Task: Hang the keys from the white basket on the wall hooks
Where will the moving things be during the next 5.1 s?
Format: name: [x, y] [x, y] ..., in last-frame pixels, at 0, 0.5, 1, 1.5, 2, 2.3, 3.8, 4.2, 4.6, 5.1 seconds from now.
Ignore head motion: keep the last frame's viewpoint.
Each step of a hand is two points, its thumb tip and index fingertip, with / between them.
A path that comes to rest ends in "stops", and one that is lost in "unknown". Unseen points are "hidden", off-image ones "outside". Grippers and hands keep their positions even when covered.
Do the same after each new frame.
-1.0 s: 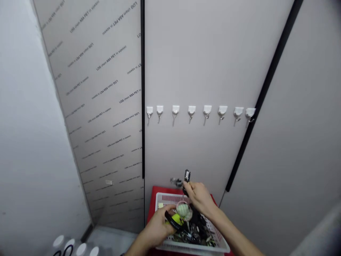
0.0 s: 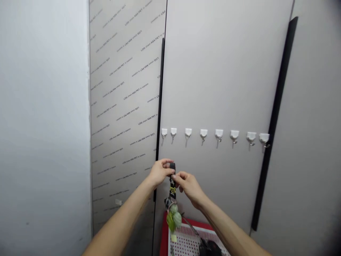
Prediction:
black strap keychain with green bow and neon tag: [173, 208] [167, 195] [166, 180] [160, 170] stops
black key fob with braided leather loop: hidden hidden hidden hidden hidden hidden [207, 247] outside outside [203, 228]
left hand: [174, 172]/[175, 164] [164, 152]/[165, 147] [166, 147]/[164, 143] [162, 137]/[162, 135] [161, 141]/[163, 140] [171, 183]/[173, 178] [197, 247]/[194, 240] unknown
right hand: [172, 176]/[175, 182] [167, 159]/[169, 162] [167, 145]/[168, 143] [167, 138]/[169, 138] [167, 141]/[167, 141] [184, 178]/[181, 173] outside/[218, 255] outside outside [227, 244]/[221, 253]

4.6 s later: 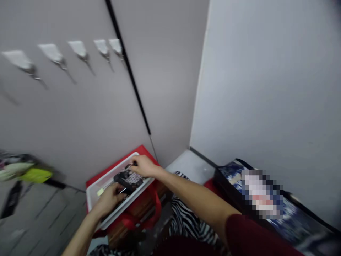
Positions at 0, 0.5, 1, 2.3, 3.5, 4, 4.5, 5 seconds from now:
black key fob with braided leather loop: [124, 181] [95, 175] [87, 183] outside outside stops
key bunch with olive-green charm: hidden [114, 202] [114, 202] [114, 202] [111, 201] [109, 192] [105, 191] [108, 188]
left hand: [125, 195]/[125, 191] [85, 184]/[90, 179] [89, 203]/[90, 195] outside [107, 200]/[112, 196] [107, 198]/[109, 195] [96, 186]/[102, 180] [97, 190]/[104, 187]
right hand: [130, 169]/[130, 167] [116, 169]/[117, 176] [82, 166]/[85, 167] outside [116, 202]/[115, 195] [115, 188]/[109, 185] [109, 195]/[117, 187] [113, 189]/[111, 185]

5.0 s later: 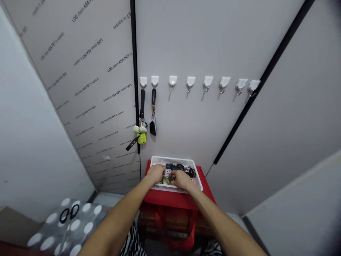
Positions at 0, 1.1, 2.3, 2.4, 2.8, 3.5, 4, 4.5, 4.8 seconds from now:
key bunch with olive-green charm: [168, 179] [173, 162] [167, 105] [167, 110] stops
small bunch of black-headed keys: hidden hidden [180, 168] [180, 168] [180, 168] [178, 168] [175, 169] [174, 168] [171, 168]
left hand: [162, 175]/[164, 176] [170, 164]/[171, 163] [168, 86]/[170, 84] [168, 90]/[170, 88] [169, 151]/[171, 148] [173, 170]/[177, 165] [165, 171]/[167, 167] [166, 173]/[168, 167] [166, 174]/[168, 168]
right hand: [172, 184]/[170, 180] [173, 154]/[173, 151] [174, 86]/[173, 88] [174, 90]/[172, 92] [182, 152]/[179, 152] [179, 163]/[178, 166] [180, 168]/[178, 169] [178, 163]/[175, 164] [175, 168]/[172, 169]

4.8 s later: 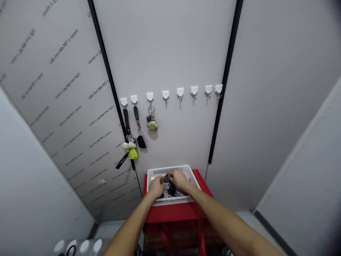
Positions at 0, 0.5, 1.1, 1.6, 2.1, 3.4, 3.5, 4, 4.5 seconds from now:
small bunch of black-headed keys: [167, 178] [166, 154] [163, 109] [167, 114] stops
black-headed keys on linked rings: [158, 193] [158, 193] [158, 193] [158, 193] hidden [173, 142] [175, 131] [178, 107] [180, 112]
left hand: [163, 186]/[165, 179] [167, 158]/[168, 155] [163, 114]/[162, 106] [165, 140]/[165, 130] [162, 190]/[164, 183] [175, 139]/[174, 136] [176, 132]/[175, 127] [179, 114]/[178, 104] [173, 169]/[175, 164]
right hand: [171, 178]/[168, 179] [166, 146]/[166, 148] [166, 99]/[165, 101] [174, 126]/[171, 124] [172, 177]/[169, 175] [175, 135]/[175, 138] [177, 124]/[177, 127] [182, 97]/[181, 100] [186, 155]/[183, 155]

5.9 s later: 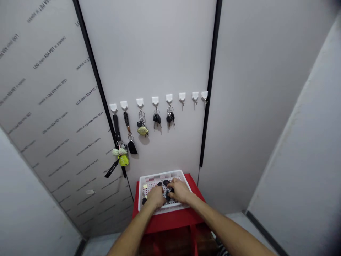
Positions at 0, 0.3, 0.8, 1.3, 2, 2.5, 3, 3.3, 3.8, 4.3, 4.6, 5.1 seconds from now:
black-headed keys with silver clip: [167, 195] [168, 195] [167, 195] [166, 194] [184, 121] stops
bunch of dark-headed silver keys: [182, 194] [182, 194] [182, 194] [182, 194] [182, 194] [182, 194] [182, 194] [181, 192] [178, 179] [182, 168] [193, 157] [201, 106]
left hand: [163, 199]/[163, 193] [158, 190]/[160, 191] [158, 194]/[160, 192] [159, 191]/[161, 190] [180, 130]/[182, 124] [175, 156]/[175, 151] [174, 196]/[178, 189] [176, 200]/[178, 191] [176, 183]/[178, 177] [182, 169]/[185, 168] [192, 157]/[193, 156] [199, 110]/[201, 102]
right hand: [169, 194]/[168, 188] [169, 188]/[168, 187] [170, 192]/[168, 191] [167, 191]/[165, 187] [182, 109]/[185, 110] [187, 121]/[189, 117] [184, 193]/[183, 191] [184, 189]/[182, 189] [181, 174]/[174, 169] [182, 163]/[181, 161] [193, 151]/[191, 156] [204, 99]/[203, 104]

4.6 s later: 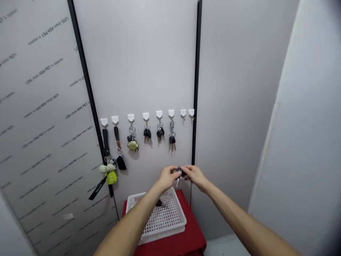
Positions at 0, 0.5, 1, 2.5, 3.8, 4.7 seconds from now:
bunch of dark-headed silver keys: [181, 174] [187, 124] [184, 128] stops
pair of black-headed keys: [158, 203] [158, 203] [158, 203] [169, 179] [191, 129] [191, 129]
left hand: [181, 174]/[182, 172] [186, 127]/[187, 120] [160, 172]/[162, 165] [167, 177]/[169, 173] [154, 178]/[153, 167] [111, 145]/[98, 138]
right hand: [181, 168]/[180, 172] [190, 117]/[190, 121] [191, 153]/[190, 150] [170, 170]/[170, 173] [176, 184]/[170, 180] [140, 145]/[143, 136]

